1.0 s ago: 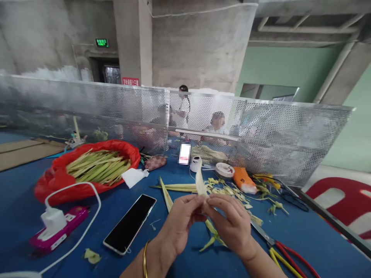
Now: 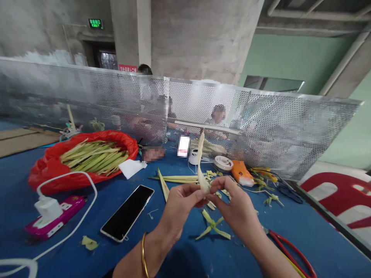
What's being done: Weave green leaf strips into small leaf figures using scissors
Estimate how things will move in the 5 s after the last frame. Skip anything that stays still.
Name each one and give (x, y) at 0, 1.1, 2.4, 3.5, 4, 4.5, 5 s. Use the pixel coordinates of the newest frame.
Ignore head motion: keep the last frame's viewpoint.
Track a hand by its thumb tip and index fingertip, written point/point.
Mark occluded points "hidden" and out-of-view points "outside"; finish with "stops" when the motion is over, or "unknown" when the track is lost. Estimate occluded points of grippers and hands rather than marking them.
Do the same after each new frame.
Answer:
left hand: (210, 192)/(210, 190) (206, 190)/(205, 188) (210, 191)/(207, 189) (203, 189)/(203, 187) stops
right hand: (211, 192)/(213, 189) (210, 190)/(205, 194) (206, 191)/(211, 183) (206, 189)/(205, 193) (206, 189)/(204, 193) (207, 189)/(208, 191) (206, 190)/(202, 195)

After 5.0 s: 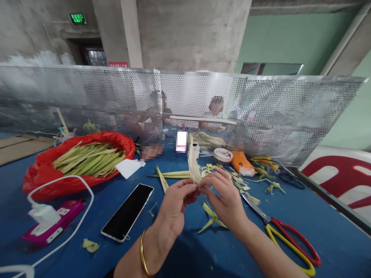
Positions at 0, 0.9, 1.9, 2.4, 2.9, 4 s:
pale green leaf strip: (194, 166) (203, 167) (195, 166) (198, 165) (197, 166) (201, 167)
right hand: (204, 185)/(200, 190) (204, 182)/(209, 180) (203, 183)/(201, 187) (203, 184)/(204, 188) (205, 183)/(204, 189) (205, 182)/(206, 178)

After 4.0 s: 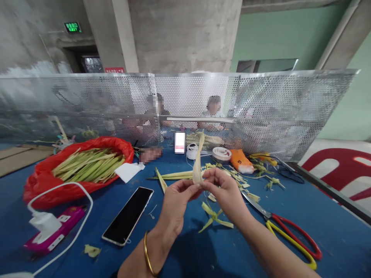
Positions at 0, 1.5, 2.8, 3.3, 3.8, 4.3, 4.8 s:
right hand: (202, 182)/(203, 178) (202, 183)/(198, 181) (200, 183)/(201, 188) (204, 184)/(208, 183) (202, 180)/(205, 177) (202, 182)/(199, 187) (200, 182)/(202, 181)

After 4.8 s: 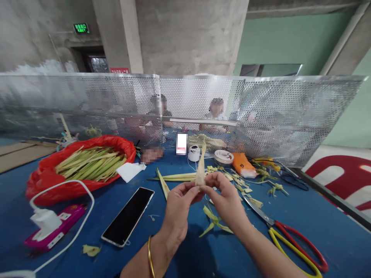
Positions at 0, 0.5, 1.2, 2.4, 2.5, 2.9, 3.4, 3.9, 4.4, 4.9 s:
right hand: (203, 185)/(205, 184) (204, 184)/(205, 179) (202, 186)/(204, 191) (203, 186)/(201, 190) (202, 186)/(201, 191) (203, 187)/(204, 191) (204, 186)/(204, 188) (204, 186)/(203, 189) (201, 187)/(201, 191) (201, 187)/(201, 192)

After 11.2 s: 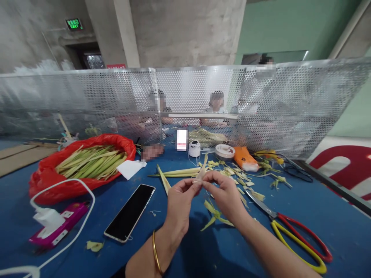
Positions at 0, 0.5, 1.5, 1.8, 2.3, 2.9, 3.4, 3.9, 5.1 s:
left hand: (204, 182)/(200, 182) (198, 179)/(197, 182) (203, 182)/(199, 182) (200, 182)/(196, 183) (196, 181)/(192, 184) (199, 181)/(198, 181) (205, 184)/(203, 181) (198, 180)/(199, 184) (201, 183)/(202, 186)

